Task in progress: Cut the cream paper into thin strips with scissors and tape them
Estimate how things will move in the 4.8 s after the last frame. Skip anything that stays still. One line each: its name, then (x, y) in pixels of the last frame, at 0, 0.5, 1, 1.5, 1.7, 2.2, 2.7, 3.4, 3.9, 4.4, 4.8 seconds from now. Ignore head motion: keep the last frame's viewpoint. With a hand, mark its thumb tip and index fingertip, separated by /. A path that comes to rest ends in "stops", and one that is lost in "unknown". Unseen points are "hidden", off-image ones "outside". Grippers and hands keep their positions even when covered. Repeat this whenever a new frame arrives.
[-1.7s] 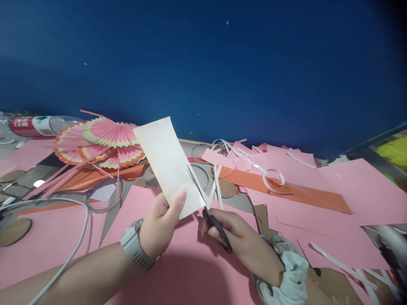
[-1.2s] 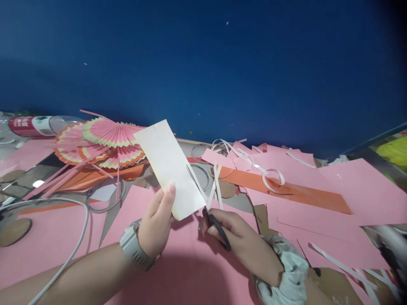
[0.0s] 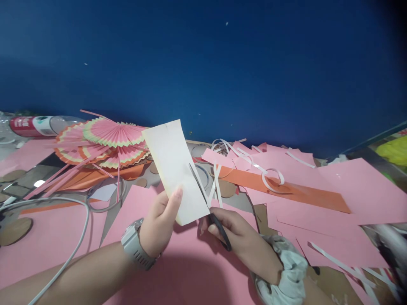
cream paper sheet: (176, 171) (178, 173) (182, 175) (185, 177) (184, 177) (192, 183) (196, 188) (194, 188) stops
black-handled scissors: (209, 209) (210, 209) (211, 208) (212, 207) (213, 208) (215, 209) (218, 209) (217, 208) stops
left hand: (184, 187)/(198, 218) (185, 188)/(198, 215) (187, 190)/(201, 211) (191, 193)/(207, 215) (191, 193)/(209, 215) (196, 199)/(208, 223) (200, 203)/(202, 228) (199, 203)/(207, 223) (199, 203)/(213, 223) (199, 203)/(214, 226) (199, 203)/(214, 222)

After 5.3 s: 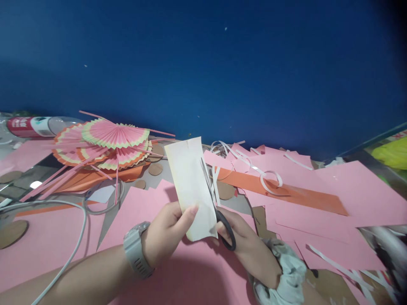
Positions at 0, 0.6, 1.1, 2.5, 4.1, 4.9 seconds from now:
cream paper sheet: (191, 188) (186, 195) (194, 205) (192, 201) (196, 218) (193, 214)
left hand: (198, 205)/(206, 229) (187, 194)/(196, 200) (196, 202)/(203, 216) (193, 200)/(201, 212) (192, 199)/(196, 221) (189, 198)/(195, 218)
right hand: (213, 221)/(212, 233) (207, 227)/(212, 238) (212, 227)/(198, 230) (211, 224)/(213, 237) (210, 229)/(206, 244) (210, 227)/(211, 242)

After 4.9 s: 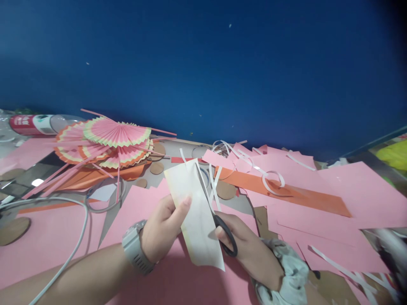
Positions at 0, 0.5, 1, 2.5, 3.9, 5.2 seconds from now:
cream paper sheet: (195, 213) (202, 229) (203, 230) (203, 238) (204, 243) (205, 246)
left hand: (191, 197)/(196, 217) (197, 203)/(207, 223) (198, 203)/(210, 222) (190, 194)/(200, 211) (195, 199)/(202, 216) (196, 202)/(207, 219)

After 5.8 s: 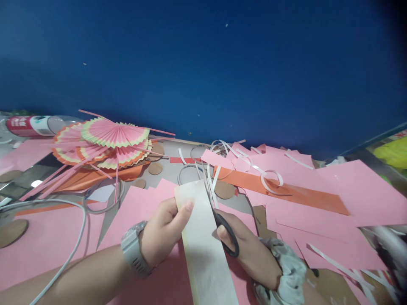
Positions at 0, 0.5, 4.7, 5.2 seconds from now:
left hand: (196, 201)/(206, 220) (194, 202)/(207, 216) (202, 207)/(195, 228) (203, 208)/(199, 226)

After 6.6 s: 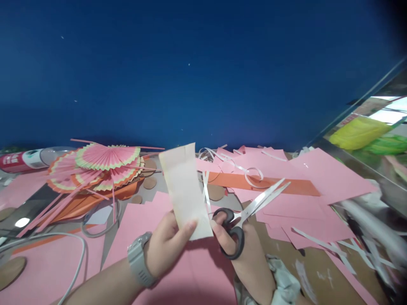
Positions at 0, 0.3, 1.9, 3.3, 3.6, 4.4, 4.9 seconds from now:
cream paper sheet: (186, 191) (174, 187) (168, 181) (165, 183) (166, 182) (164, 182) (162, 180)
black-handled scissors: (245, 215) (243, 217) (200, 238) hidden (201, 236) (198, 232) (197, 232)
left hand: (196, 218)/(205, 228) (190, 211)/(197, 225) (182, 212)/(183, 246) (182, 212)/(185, 248) (182, 212)/(185, 249) (182, 211)/(184, 244) (182, 210)/(183, 243)
right hand: (209, 221)/(211, 228) (209, 219)/(212, 229) (197, 271)/(194, 266) unknown

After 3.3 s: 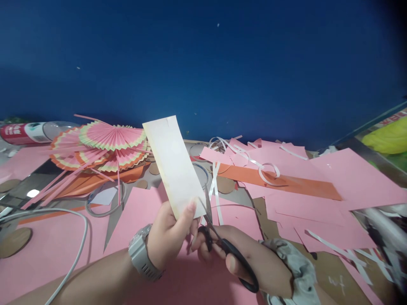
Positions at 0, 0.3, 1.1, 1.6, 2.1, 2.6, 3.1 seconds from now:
cream paper sheet: (175, 169) (176, 168) (173, 167) (172, 166) (169, 165) stops
black-handled scissors: hidden (212, 229) (210, 225) (210, 225) (209, 223) stops
left hand: (192, 201)/(193, 239) (192, 201)/(193, 239) (192, 200)/(192, 234) (192, 199)/(191, 233) (192, 198)/(189, 231) (190, 199)/(187, 237) (188, 198)/(186, 234)

